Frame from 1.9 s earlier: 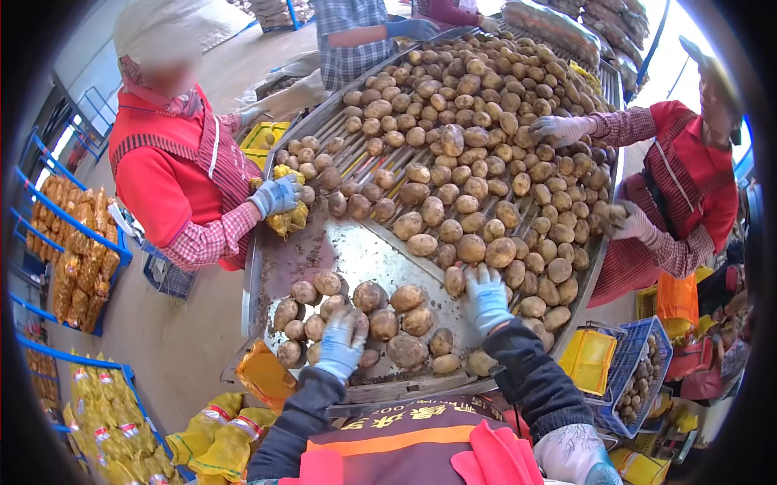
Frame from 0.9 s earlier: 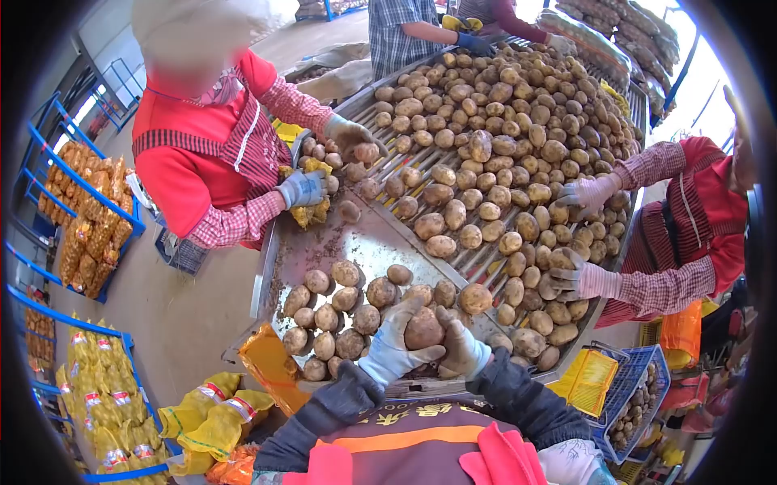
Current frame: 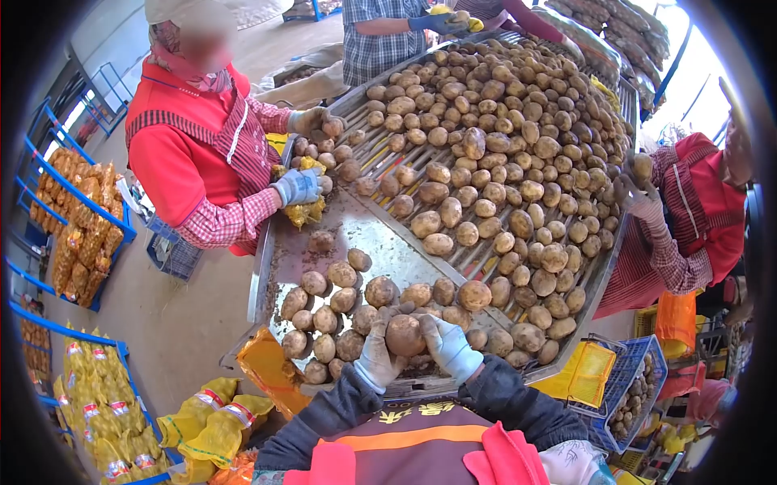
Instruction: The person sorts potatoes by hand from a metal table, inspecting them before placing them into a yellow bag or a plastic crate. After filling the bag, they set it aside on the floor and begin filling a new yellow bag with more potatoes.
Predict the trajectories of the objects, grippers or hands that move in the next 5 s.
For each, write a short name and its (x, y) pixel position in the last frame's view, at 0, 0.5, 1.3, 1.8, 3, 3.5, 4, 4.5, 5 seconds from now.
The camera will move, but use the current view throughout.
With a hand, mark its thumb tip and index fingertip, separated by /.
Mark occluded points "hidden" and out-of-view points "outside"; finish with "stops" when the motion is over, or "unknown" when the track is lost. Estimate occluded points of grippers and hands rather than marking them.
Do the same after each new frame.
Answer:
large round brown potato: (404, 335) (392, 345) (442, 299) (418, 317) (425, 357) (410, 342) stops
left hand: (379, 309)/(409, 309) (372, 313)/(399, 317) (450, 336)/(424, 285) (403, 294)/(421, 296) (420, 319)/(453, 334) (404, 319)/(435, 329) (390, 319)/(399, 291) (408, 330)/(427, 318) (396, 324)/(426, 317)
right hand: (421, 319)/(413, 317) (450, 309)/(460, 274) (465, 296)/(452, 279) (409, 322)/(424, 302) (439, 275)/(450, 255) (697, 137)/(713, 148) (393, 367)/(385, 312) (373, 352)/(363, 321) (415, 298)/(408, 277)

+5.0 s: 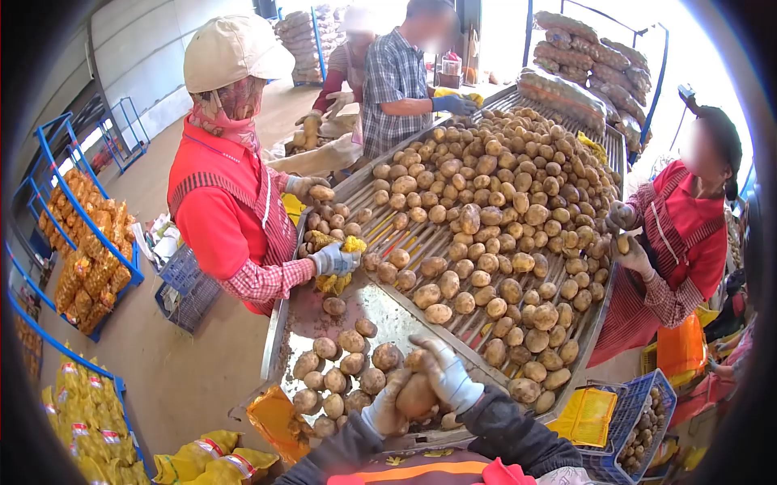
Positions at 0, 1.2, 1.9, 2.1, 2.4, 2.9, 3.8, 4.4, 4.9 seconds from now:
large round brown potato: (416, 395) (424, 374) (424, 376) (432, 382) (434, 383) (453, 391) (576, 425) (600, 459) (607, 447)
left hand: (401, 379)/(428, 374) (387, 359)/(405, 354) (406, 357)/(431, 359) (419, 364)/(442, 366) (448, 408)/(427, 357) (469, 408)/(461, 368) (518, 403)/(528, 391) (531, 409)/(536, 406) (504, 411)/(509, 406)
right hand: (418, 358)/(412, 341) (441, 348)/(421, 353) (438, 354)/(430, 350) (443, 351)/(431, 352) (468, 356)/(433, 363) (471, 370)/(449, 371) (594, 420)/(579, 411) (616, 460)/(604, 449) (614, 440)/(607, 425)

